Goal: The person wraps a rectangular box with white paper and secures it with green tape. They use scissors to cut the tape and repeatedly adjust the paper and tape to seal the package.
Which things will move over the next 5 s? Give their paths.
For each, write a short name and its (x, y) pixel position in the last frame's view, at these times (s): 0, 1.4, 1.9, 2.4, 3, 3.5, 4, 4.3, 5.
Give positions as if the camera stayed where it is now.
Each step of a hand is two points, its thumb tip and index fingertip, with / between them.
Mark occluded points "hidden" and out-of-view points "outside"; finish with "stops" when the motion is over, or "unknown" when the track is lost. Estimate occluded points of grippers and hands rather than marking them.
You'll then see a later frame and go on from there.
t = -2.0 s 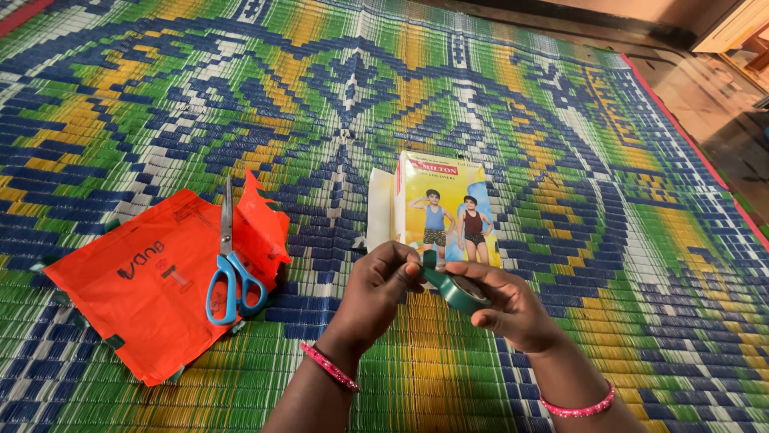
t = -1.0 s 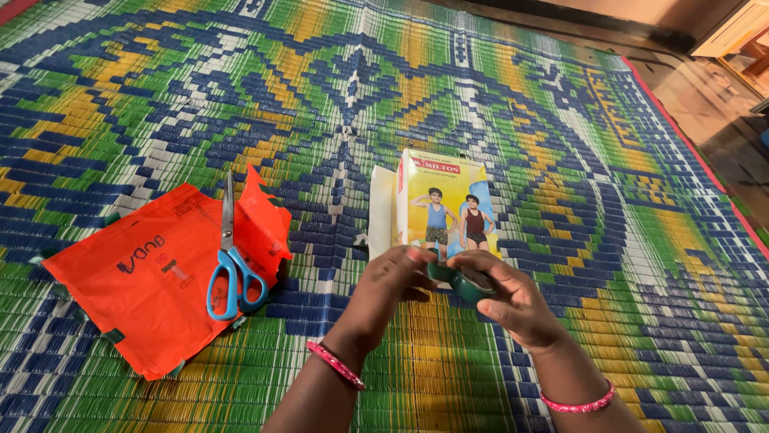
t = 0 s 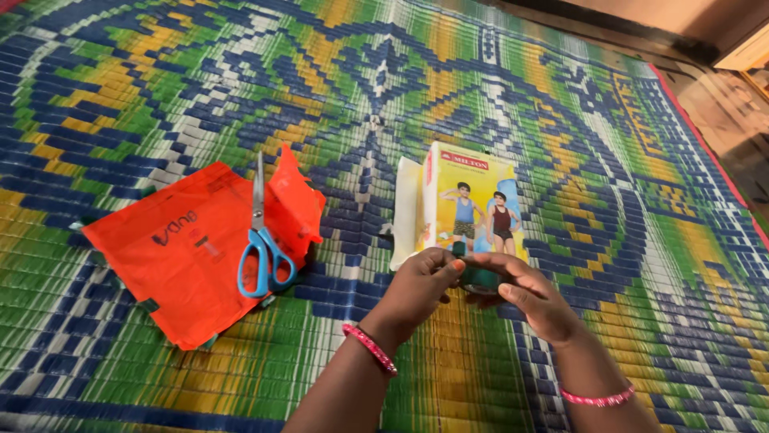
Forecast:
green tape roll: (479, 277) (472, 299) (477, 299) (476, 266) (419, 192) (428, 203) (443, 228) (421, 234) (446, 264)
blue-handled scissors: (261, 236) (256, 237) (276, 243) (448, 277) (494, 313) (487, 317) (482, 307) (483, 312) (497, 272)
left hand: (461, 263)/(460, 275) (455, 278)/(447, 289) (457, 275)/(448, 287) (450, 258)/(450, 264) (383, 208)/(385, 218) (397, 213)/(399, 222) (407, 218)/(407, 228) (396, 212)/(402, 223) (427, 237)/(435, 248)
right hand: (506, 286)/(482, 261) (254, 291)/(264, 271) (288, 282)/(288, 222) (481, 347)/(436, 287) (521, 352)/(475, 319) (506, 344)/(468, 316) (498, 332)/(464, 310) (515, 335)/(462, 317) (459, 309)/(482, 277)

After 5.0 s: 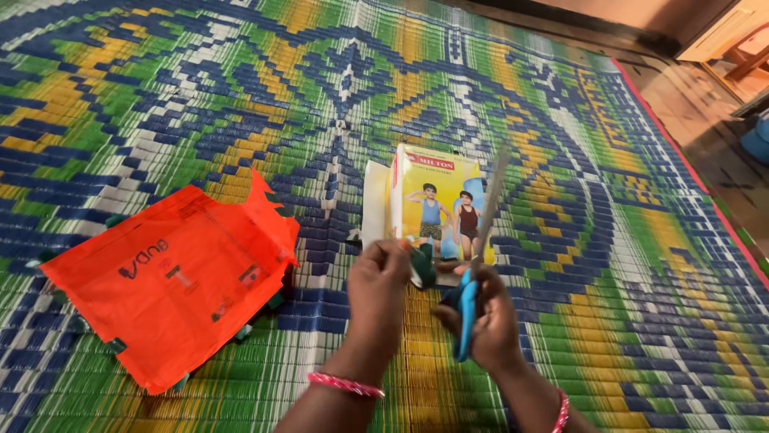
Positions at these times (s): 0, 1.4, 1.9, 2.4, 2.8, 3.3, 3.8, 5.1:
green tape roll: (422, 268) (406, 200) (429, 213) (422, 205) (385, 222) (339, 243) stops
blue-handled scissors: (472, 274) (514, 321) (484, 317) (483, 307) (450, 331) (441, 343) stops
small strip of green tape: hidden hidden hidden (402, 236) (417, 241) (432, 247) hidden (474, 272)
left hand: (402, 242)/(410, 252) (372, 224)/(372, 230) (399, 238)/(388, 248) (390, 236)/(382, 246) (343, 225)/(340, 231) (434, 252)/(423, 255) (464, 298)/(436, 283) (409, 267)/(423, 240)
right hand: (437, 313)/(458, 279) (541, 346)/(496, 325) (499, 344)/(466, 326) (491, 332)/(469, 318) (461, 350)/(470, 333) (465, 348)/(463, 338) (477, 302)/(452, 286) (479, 274)/(484, 266)

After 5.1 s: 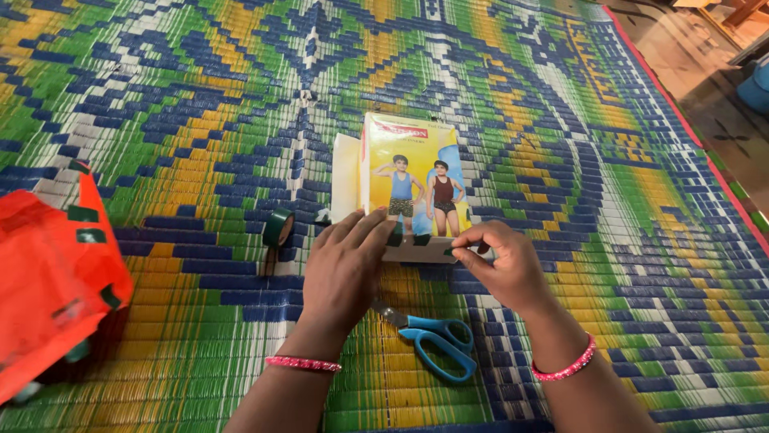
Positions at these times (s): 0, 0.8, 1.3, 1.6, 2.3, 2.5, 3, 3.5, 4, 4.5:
orange plastic bag: (50, 283) (54, 216) (175, 159) (200, 147) (95, 296) (192, 342) (265, 285) (253, 298) stops
small strip of green tape: (451, 251) (443, 247) (446, 242) (458, 237) (461, 238) (458, 240) (451, 238) (466, 235) (447, 246) (445, 248)
left hand: (377, 252)/(390, 220) (162, 271)/(157, 262) (197, 213)/(202, 215) (240, 204)/(239, 209) (258, 253)/(258, 249) (348, 340)/(343, 341) (375, 300)/(367, 283) (422, 250)/(427, 224) (416, 240)/(415, 215) (412, 241)/(409, 216)
right hand: (455, 253)/(460, 244) (447, 250)/(452, 245) (455, 237)/(457, 234) (465, 239)/(466, 234) (470, 238)/(471, 231) (467, 241)/(468, 234) (462, 237)/(464, 233) (478, 236)/(480, 228) (450, 251)/(453, 247) (454, 250)/(457, 244)

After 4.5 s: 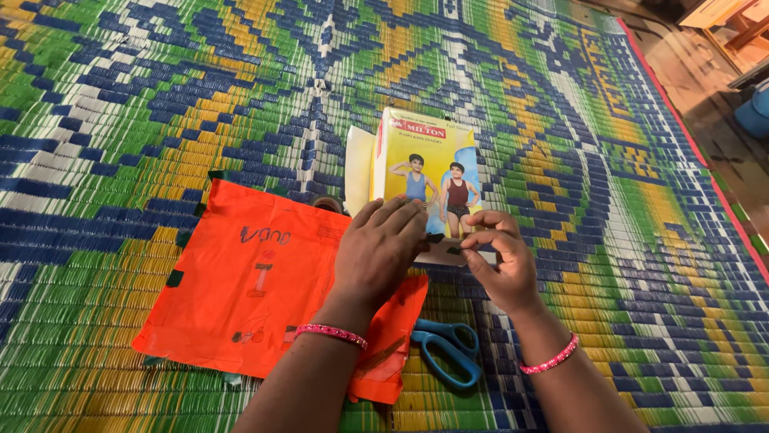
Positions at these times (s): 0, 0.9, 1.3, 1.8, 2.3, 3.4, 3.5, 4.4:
small strip of green tape: (454, 250) (453, 240) (452, 239) (450, 238) hidden (448, 234) (445, 233) (459, 236)
left hand: (423, 241)/(422, 215) (424, 242)/(422, 215) (423, 240)/(421, 216) (423, 243)/(422, 217) (431, 262)/(444, 241) (401, 228)/(405, 220) (400, 232)/(403, 223) (397, 247)/(385, 196)
right hand: (463, 253)/(467, 247) (457, 239)/(464, 228) (454, 246)/(460, 241) (452, 243)/(456, 232) (453, 245)/(454, 232) (448, 243)/(454, 227) (451, 242)/(453, 227) (455, 264)/(481, 192)

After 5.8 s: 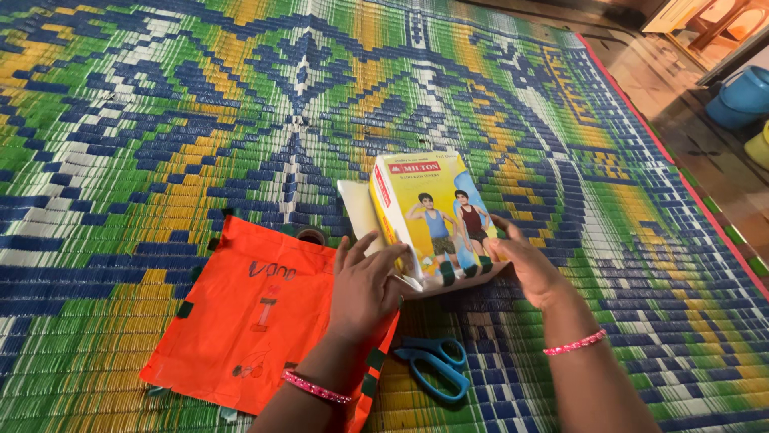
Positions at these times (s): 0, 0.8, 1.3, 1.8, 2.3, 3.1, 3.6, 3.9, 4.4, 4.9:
yellow box with white wrapping paper: (433, 220) (445, 235) (458, 226) (474, 199) (433, 212) (479, 248) (469, 236) (441, 214) (430, 214) (408, 203)
small strip of green tape: (485, 263) (491, 285) (502, 277) (470, 262) hidden hidden hidden hidden hidden hidden
left hand: (391, 275)/(402, 247) (421, 282)/(406, 246) (387, 252)/(374, 235) (444, 292)/(405, 233) (408, 273)/(341, 225) (401, 286)/(393, 224) (389, 264)/(425, 247) (433, 278)/(425, 244) (431, 277)/(390, 232) (399, 255)/(360, 228)
right hand: (493, 239)/(490, 221) (499, 233)/(485, 238) (508, 227)/(499, 216) (516, 228)/(499, 222) (458, 273)/(474, 239) (561, 226)/(528, 220) (544, 224)/(513, 218) (516, 229)/(481, 222) (477, 242)/(460, 234) (445, 259)/(473, 238)

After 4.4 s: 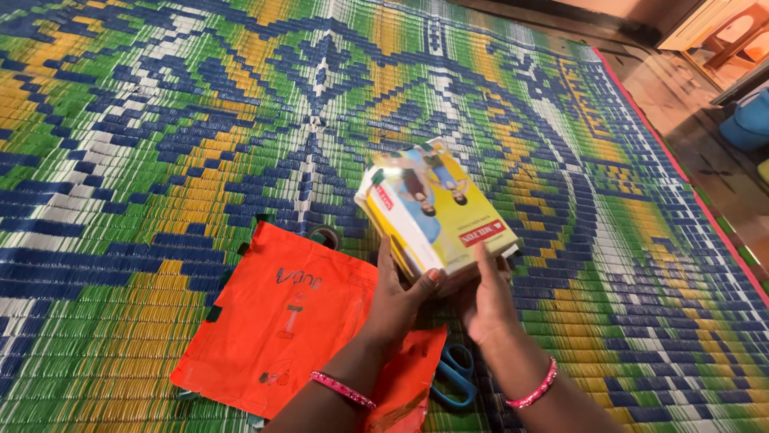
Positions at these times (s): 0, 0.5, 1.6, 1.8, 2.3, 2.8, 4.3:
yellow box with white wrapping paper: (437, 214) (417, 202) (418, 208) (428, 210) (426, 209) (427, 211) (448, 208)
left hand: (437, 275)/(397, 229) (405, 252)/(368, 224) (392, 247)/(374, 243) (398, 246)/(384, 243) (419, 307)/(429, 245) (400, 277)/(416, 245) (401, 285)/(386, 244)
right hand: (483, 244)/(466, 236) (450, 259)/(480, 240) (431, 285)/(444, 249) (450, 264)/(440, 247) (426, 277)/(447, 246) (451, 265)/(441, 248) (491, 269)/(483, 236)

